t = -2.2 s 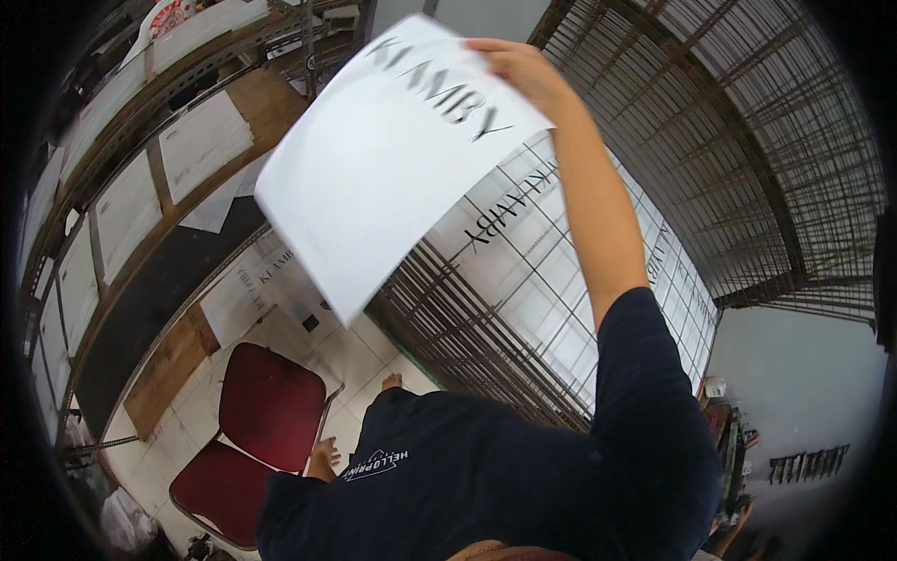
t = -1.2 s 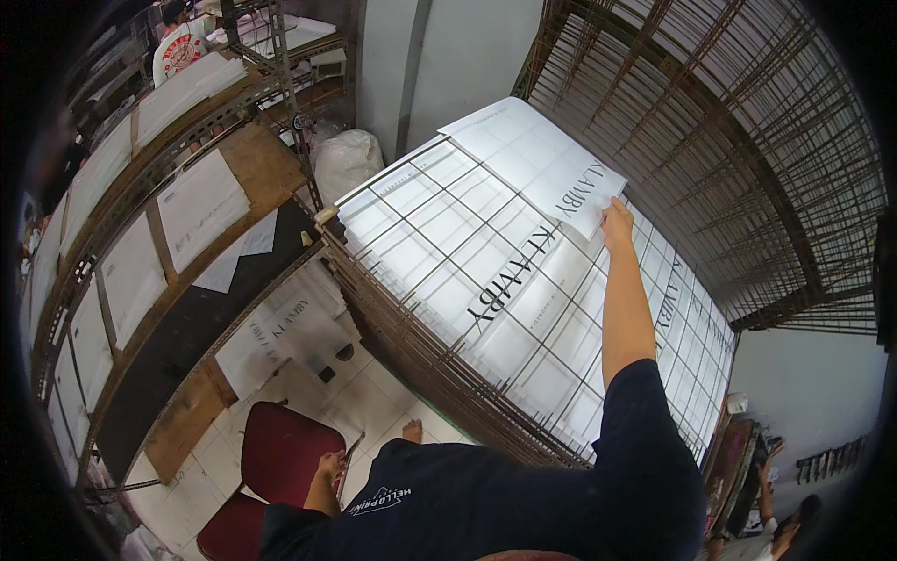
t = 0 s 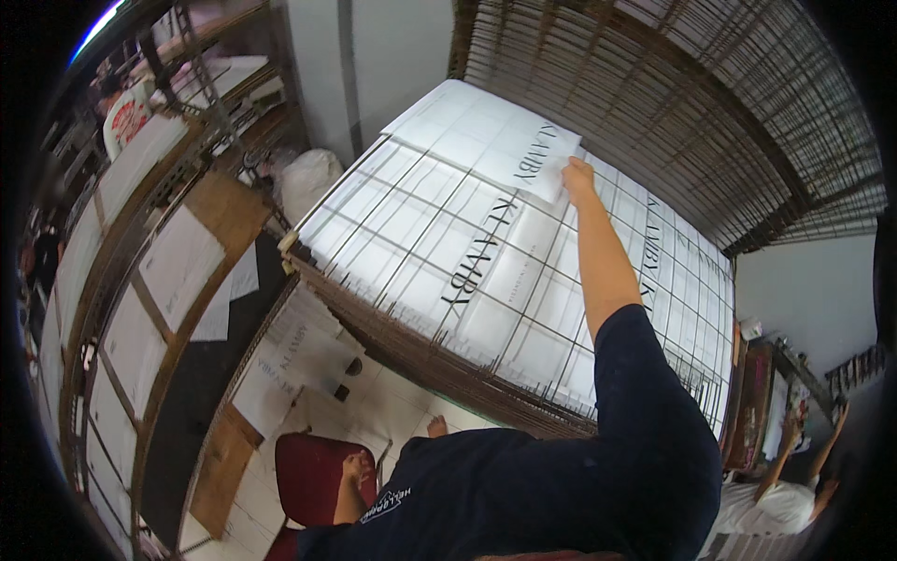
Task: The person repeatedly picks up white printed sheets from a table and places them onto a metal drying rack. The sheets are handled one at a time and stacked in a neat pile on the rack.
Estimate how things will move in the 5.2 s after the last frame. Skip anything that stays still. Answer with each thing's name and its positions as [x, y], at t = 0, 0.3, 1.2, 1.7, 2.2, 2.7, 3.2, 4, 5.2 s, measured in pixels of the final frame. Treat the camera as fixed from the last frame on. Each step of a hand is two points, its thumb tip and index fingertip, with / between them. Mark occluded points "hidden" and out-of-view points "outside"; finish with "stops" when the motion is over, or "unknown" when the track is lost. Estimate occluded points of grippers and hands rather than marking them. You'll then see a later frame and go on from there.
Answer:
white KLAMBY printed sheet: hidden hidden [710, 409] [710, 420] [714, 471] [743, 470] [723, 437] [496, 347] [612, 197]
left hand: [363, 453]/[365, 455] [361, 439]/[364, 442] [433, 427]/[434, 421] [580, 490]/[572, 486] [713, 460]/[704, 463] [794, 441]/[794, 441] [792, 389]/[788, 393] [302, 429]/[309, 427] [386, 445]/[385, 449]
right hand: [565, 170]/[570, 157] [570, 173]/[576, 163] [681, 476]/[672, 475] [666, 452]/[663, 450] [705, 466]/[704, 463] [711, 466]/[709, 451] [750, 454]/[752, 426] [603, 267]/[560, 228] [682, 245]/[681, 230]

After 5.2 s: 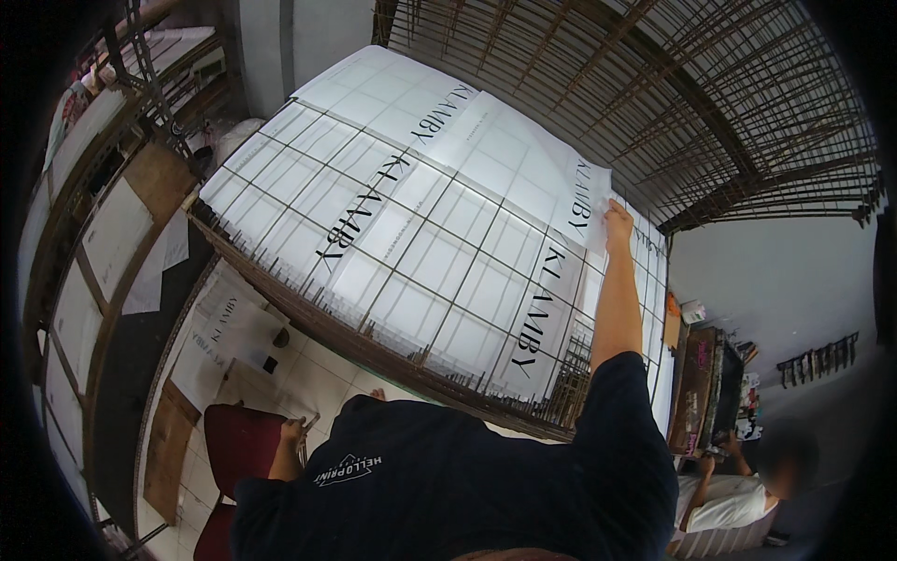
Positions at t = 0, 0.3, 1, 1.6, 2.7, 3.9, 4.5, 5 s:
white KLAMBY printed sheet: hidden hidden hidden hidden [650, 398] [687, 430] [587, 336] [254, 215]
left hand: [303, 416]/[304, 421] [308, 416]/[307, 420] [304, 418]/[303, 417] [323, 402]/[325, 396] [362, 457]/[359, 447] [772, 414]/[769, 411] [634, 221]/[634, 207] [122, 93]/[139, 84]
right hand: [608, 214]/[609, 200] [608, 213]/[608, 201] [605, 217]/[608, 208] [714, 357]/[717, 348] [645, 425]/[641, 423] [666, 441]/[665, 421] [668, 407]/[675, 371] [438, 256]/[437, 235]

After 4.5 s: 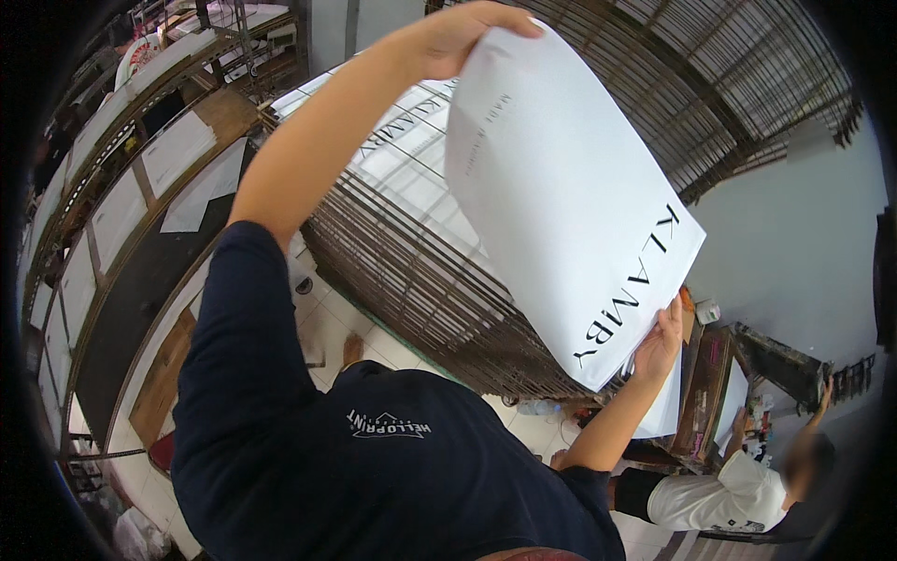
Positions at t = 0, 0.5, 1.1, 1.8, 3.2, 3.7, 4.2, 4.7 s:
white KLAMBY printed sheet: [568, 210] [315, 79] [352, 120] [367, 122] [365, 115] stops
left hand: [535, 34]/[548, 42] [247, 4]/[258, 4] [332, 47]/[333, 54] [358, 53]/[359, 54] [254, 278]/[251, 281] [251, 301]/[249, 304] [251, 300]/[251, 302] [255, 295]/[256, 296]
right hand: [661, 312]/[668, 284] [444, 122]/[446, 113] [424, 141]/[438, 137] [443, 140]/[460, 134] [452, 139]/[466, 134] [450, 136]/[464, 132] stops

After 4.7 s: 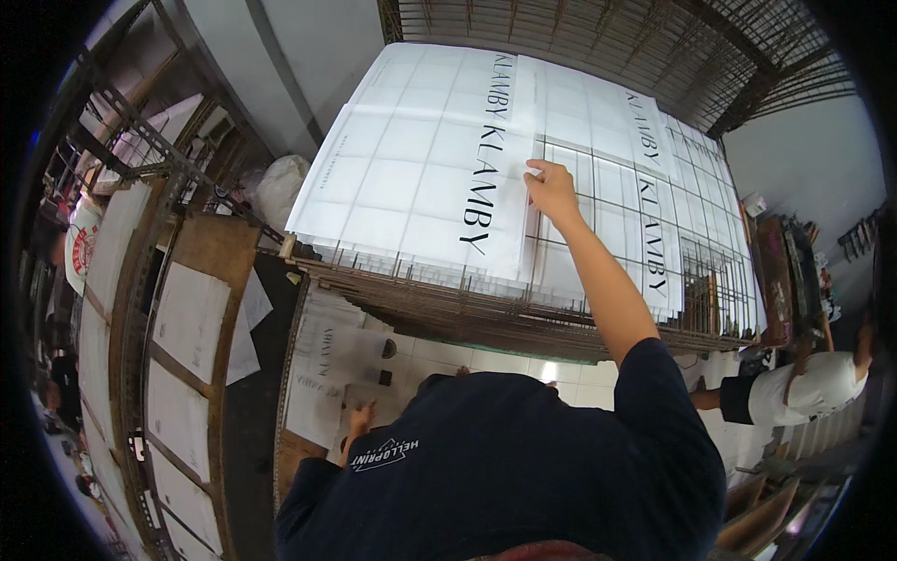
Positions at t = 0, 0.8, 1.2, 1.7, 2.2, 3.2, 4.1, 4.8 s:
left hand: [368, 403]/[369, 402] [389, 410]/[383, 412] [395, 392]/[390, 394] [391, 383]/[385, 384] [420, 356]/[410, 353] [419, 379]/[410, 377] [414, 398]/[400, 392] [415, 384]/[403, 380]
right hand: [528, 176]/[529, 164] [582, 173]/[592, 157] [688, 258]/[691, 251] [695, 277]/[693, 279] [705, 282]/[697, 289] [706, 281]/[701, 284] [541, 194]/[547, 182] [528, 199]/[533, 181]

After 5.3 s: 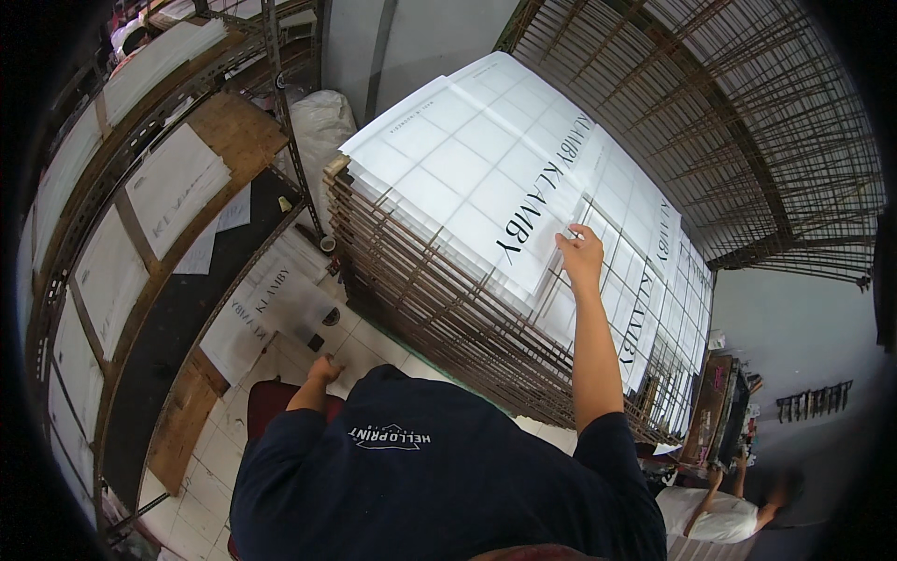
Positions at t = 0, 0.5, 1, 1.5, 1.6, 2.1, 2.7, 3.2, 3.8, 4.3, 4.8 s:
left hand: [344, 367]/[331, 356] [345, 365]/[333, 355] [345, 366]/[333, 355] [343, 367]/[333, 360] [343, 366]/[333, 359] [341, 364]/[331, 357] [340, 363]/[327, 357] [347, 368]/[338, 359] [393, 389]/[381, 381] [494, 438]/[486, 428] [615, 473]/[612, 464]
right hand: [560, 238]/[571, 230] [559, 239]/[570, 229] [558, 238]/[568, 229] [556, 238]/[567, 227] [557, 239]/[567, 228] [553, 239]/[563, 230] [568, 242]/[583, 234] [690, 420]/[692, 415] [624, 470]/[614, 469] [639, 446]/[627, 445] [654, 447]/[651, 443]

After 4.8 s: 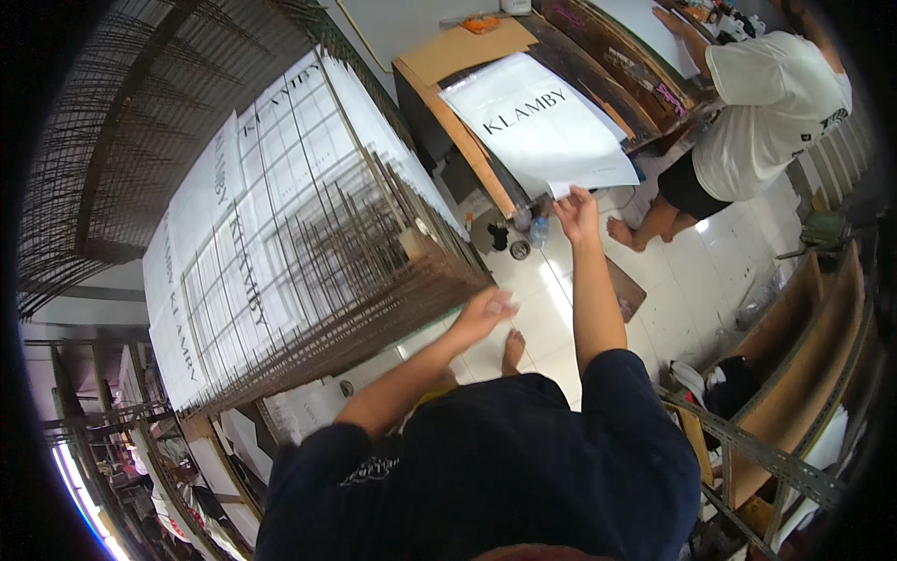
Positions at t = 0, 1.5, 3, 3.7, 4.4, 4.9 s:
white KLAMBY printed sheet: [544, 129] [266, 279] [233, 285] [232, 304] stops
left hand: [513, 312]/[511, 297] [71, 319]/[79, 303] [173, 412]/[159, 387] [302, 429]/[309, 427] [318, 425]/[323, 424] [330, 408]/[333, 406]
right hand: [575, 188]/[573, 184] [465, 185]/[428, 157] [286, 245]/[287, 222] [289, 245]/[287, 226] [287, 246]/[287, 228] [499, 224]/[503, 216]

